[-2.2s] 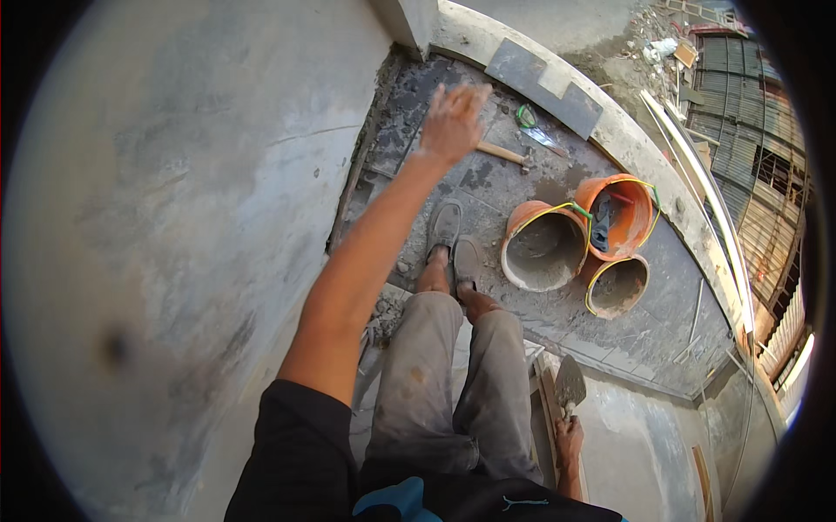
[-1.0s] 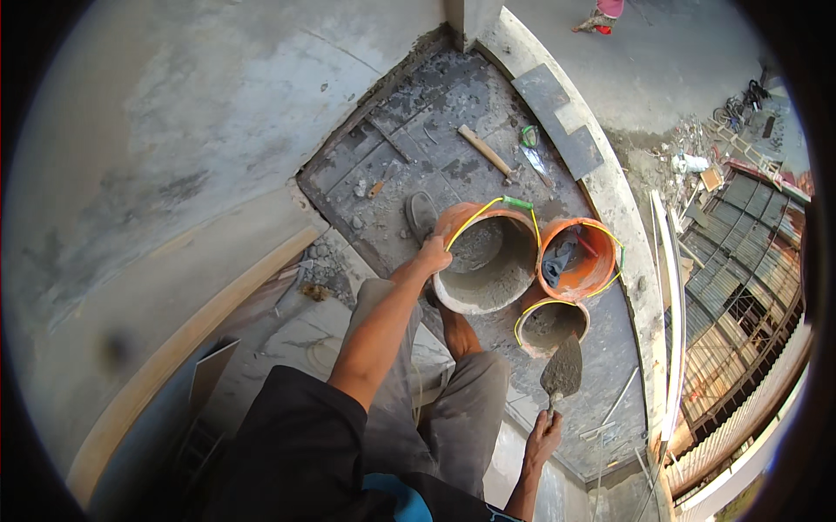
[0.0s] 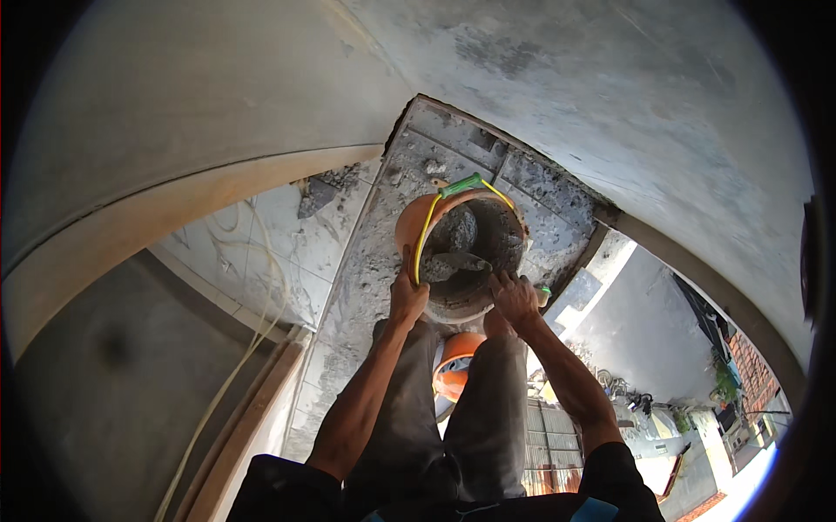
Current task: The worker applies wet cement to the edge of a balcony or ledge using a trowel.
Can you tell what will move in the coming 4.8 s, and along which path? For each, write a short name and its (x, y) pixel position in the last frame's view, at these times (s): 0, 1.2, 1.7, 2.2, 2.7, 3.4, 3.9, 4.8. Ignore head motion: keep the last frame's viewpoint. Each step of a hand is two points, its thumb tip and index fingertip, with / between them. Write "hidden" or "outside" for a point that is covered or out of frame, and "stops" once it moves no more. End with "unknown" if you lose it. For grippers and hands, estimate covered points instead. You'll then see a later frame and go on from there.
orange mortar bucket with yellow handle and green grip: (464, 251) (409, 241) (402, 248) (396, 247) (395, 247) (391, 251) (387, 256) (399, 248)
trowel with wooden handle: (456, 265) (447, 235) (440, 185) (419, 110) (432, 100) (416, 121) (403, 201) (444, 171)
left hand: (422, 288)/(402, 248) (395, 285)/(388, 270) (380, 289)/(377, 276) (379, 278)/(369, 268) (381, 282)/(369, 272) (375, 283)/(363, 267) (398, 267)/(371, 251) (385, 289)/(370, 275)
right hand: (496, 290)/(492, 275) (481, 237)/(484, 223) (469, 176)/(471, 168) (433, 101)/(446, 94) (455, 108)/(446, 99) (439, 122)/(427, 117) (431, 201)/(418, 196) (465, 165)/(470, 157)

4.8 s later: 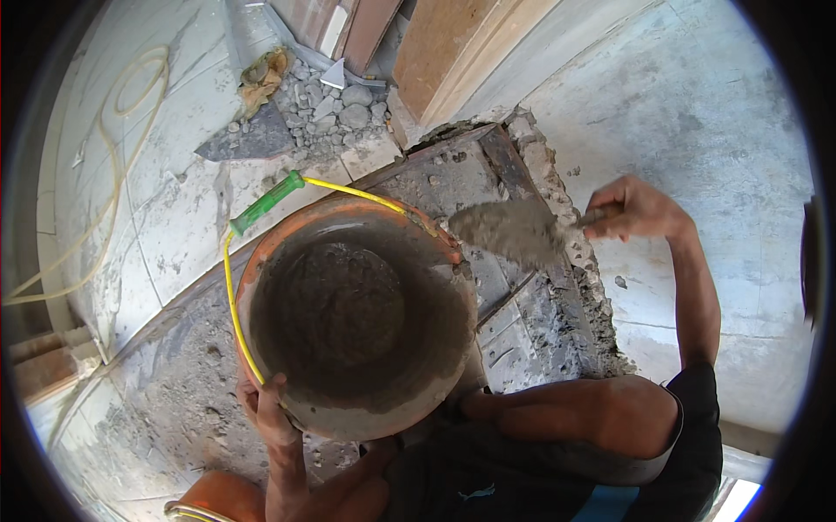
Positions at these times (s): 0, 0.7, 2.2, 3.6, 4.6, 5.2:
orange mortar bucket with yellow handle and green grip: (357, 317) (363, 308) (365, 307) (376, 310) (370, 308) (365, 307)
trowel with wooden handle: (529, 231) (541, 135) (502, 196) (490, 206) (524, 249) (544, 148)
left hand: (276, 381)/(259, 332) (283, 367)/(266, 318) (283, 370)/(270, 321) (435, 331)/(375, 260) (288, 371)/(268, 317) (284, 366)/(263, 312)
right hand: (587, 236)/(591, 233) (572, 167)/(580, 157) (528, 229)/(533, 229) (502, 265)/(476, 242) (581, 259)/(586, 263) (572, 157)/(589, 178)

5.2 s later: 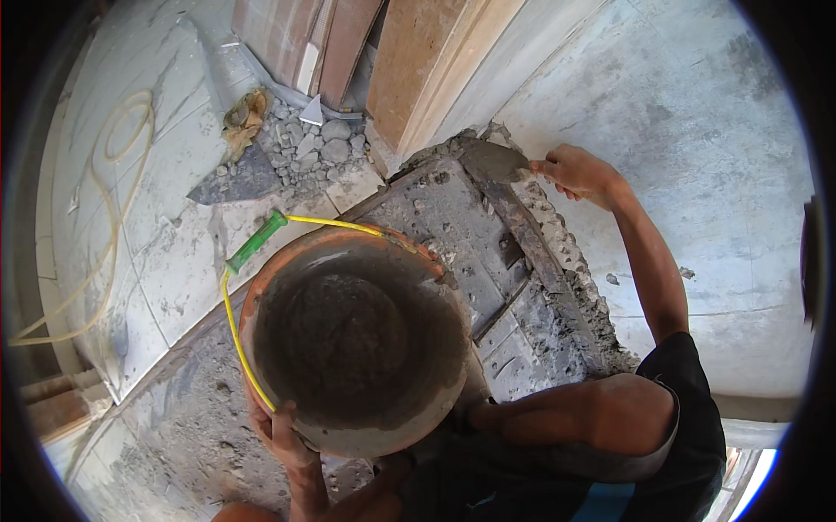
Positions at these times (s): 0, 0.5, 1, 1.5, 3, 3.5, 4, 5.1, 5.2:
orange mortar bucket with yellow handle and green grip: (355, 341) (354, 340) (353, 340) (352, 341) (365, 335) (406, 331) (400, 337) (359, 340) (357, 340)
trowel with wooden handle: (504, 163) (500, 181) (463, 196) (483, 220) (498, 231) (426, 300) (412, 358) (530, 188) (527, 185)
left hand: (289, 405)/(262, 357) (284, 408)/(264, 364) (279, 407)/(260, 362) (284, 407)/(262, 361) (311, 402)/(275, 349) (383, 402)/(330, 329) (374, 405)/(323, 340) (292, 410)/(264, 357) (294, 409)/(263, 359)
right hand: (532, 167)/(551, 184) (500, 217)/(511, 214) (461, 242)/(475, 232) (513, 271)/(510, 264) (560, 287)/(554, 255) (463, 330)/(449, 306) (468, 360)/(460, 342) (550, 198)/(553, 218) (559, 210)/(562, 230)

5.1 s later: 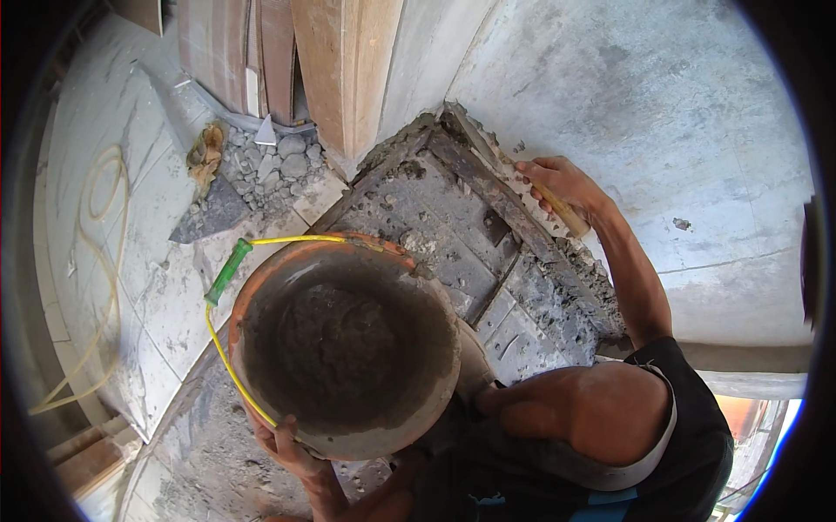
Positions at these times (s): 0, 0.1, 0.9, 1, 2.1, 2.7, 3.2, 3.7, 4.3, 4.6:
orange mortar bucket with yellow handle and green grip: (345, 346) (343, 346) (368, 341) (373, 337) hidden (341, 348) (369, 340) stops
trowel with wooden handle: (496, 161) (490, 159) (404, 341) (415, 344) (484, 163) (477, 170) (407, 303) (421, 343) (387, 350) (403, 350)
left hand: (290, 421)/(260, 375) (291, 421)/(259, 377) (360, 412)/(305, 359) (350, 410)/(297, 357) unknown
right hand: (519, 166)/(528, 187) (528, 179)/(537, 198) (462, 336)/(449, 320) (478, 345)/(469, 326) (516, 178)/(524, 195) (519, 183)/(525, 201) (454, 317)/(435, 302) (482, 342)/(473, 320) (439, 353)/(423, 337) (468, 346)/(459, 327)

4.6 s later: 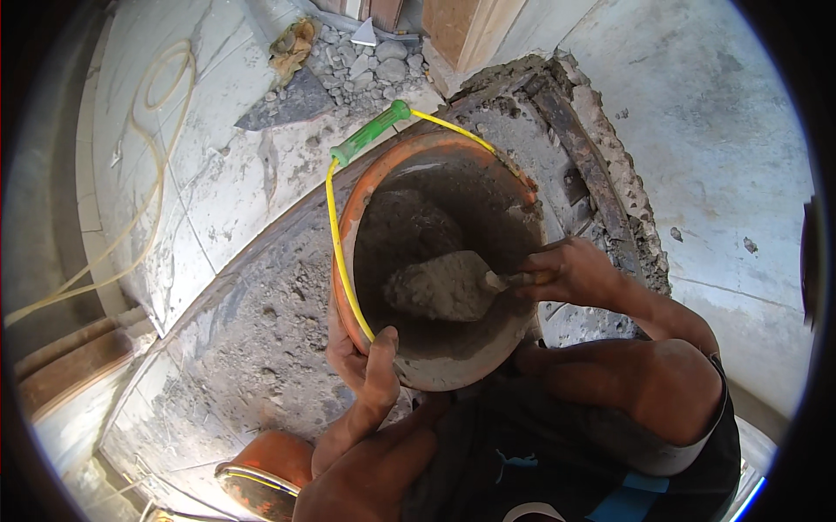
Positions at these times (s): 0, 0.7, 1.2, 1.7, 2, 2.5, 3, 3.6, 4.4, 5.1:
orange mortar bucket with yellow handle and green grip: (436, 262) (411, 266) (406, 263) (402, 266) (405, 265) (403, 266) (445, 258) (452, 260) (410, 262) (447, 266)
trowel with wooden handle: (462, 284) (577, 159) (582, 154) (564, 115) (569, 134) (613, 131) (487, 205) (476, 279) (641, 214) (456, 287)
left hand: (389, 338)/(343, 273) (337, 339)/(309, 287) (330, 335)/(304, 283) (331, 333)/(307, 285) (335, 332)/(310, 278) (333, 338)/(307, 283) (409, 331)/(363, 260) (400, 336)/(358, 269) (335, 336)/(309, 286) (419, 338)/(375, 268)
right hand: (530, 297)/(524, 274) (616, 176)/(608, 189) (600, 161)/(599, 177) (598, 143)/(596, 157) (607, 182)/(618, 178) (631, 164)/(624, 175) (529, 245)/(516, 222) (532, 302)/(547, 282) (661, 246)/(657, 256) (516, 293)/(512, 271)

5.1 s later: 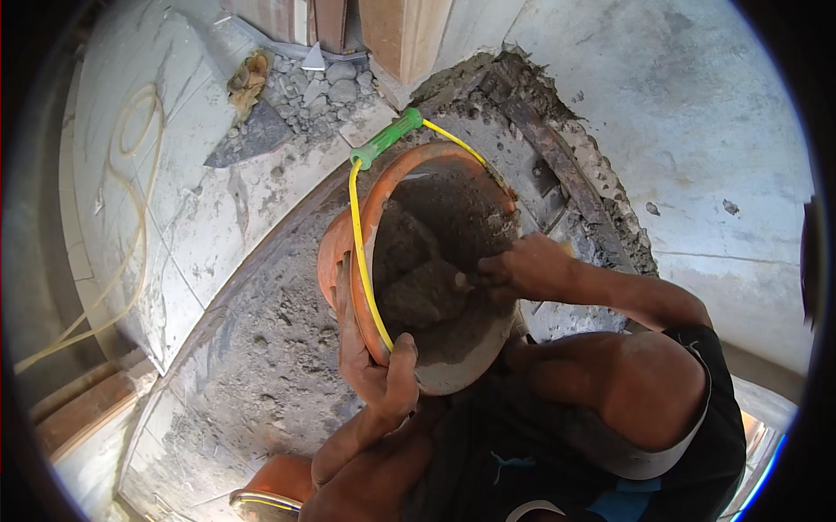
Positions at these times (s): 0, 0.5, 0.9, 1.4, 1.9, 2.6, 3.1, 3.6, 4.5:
orange mortar bucket with yellow handle and green grip: (421, 268) (390, 267) (384, 271) (385, 269) (383, 271) (391, 272) (426, 256) (425, 261) (384, 268)
trowel with wooden handle: (439, 288) (473, 276) (614, 204) (567, 162) (575, 166) (525, 165) (460, 263) (451, 288) (632, 245)
left hand: (399, 340)/(350, 276) (320, 341)/(291, 290) (302, 348)/(295, 327) (306, 346)/(286, 305) (310, 350)/(284, 310) (341, 354)/(301, 295) (403, 333)/(361, 250) (369, 341)/(329, 278) (312, 344)/(288, 296)
right hand: (499, 289)/(494, 268) (547, 301)/(552, 284) (634, 224)/(636, 241) (584, 187)/(586, 199) (591, 193)/(597, 204) (587, 223)/(587, 194) (511, 283)/(500, 264) (511, 307)/(529, 290) (649, 267)/(646, 280)

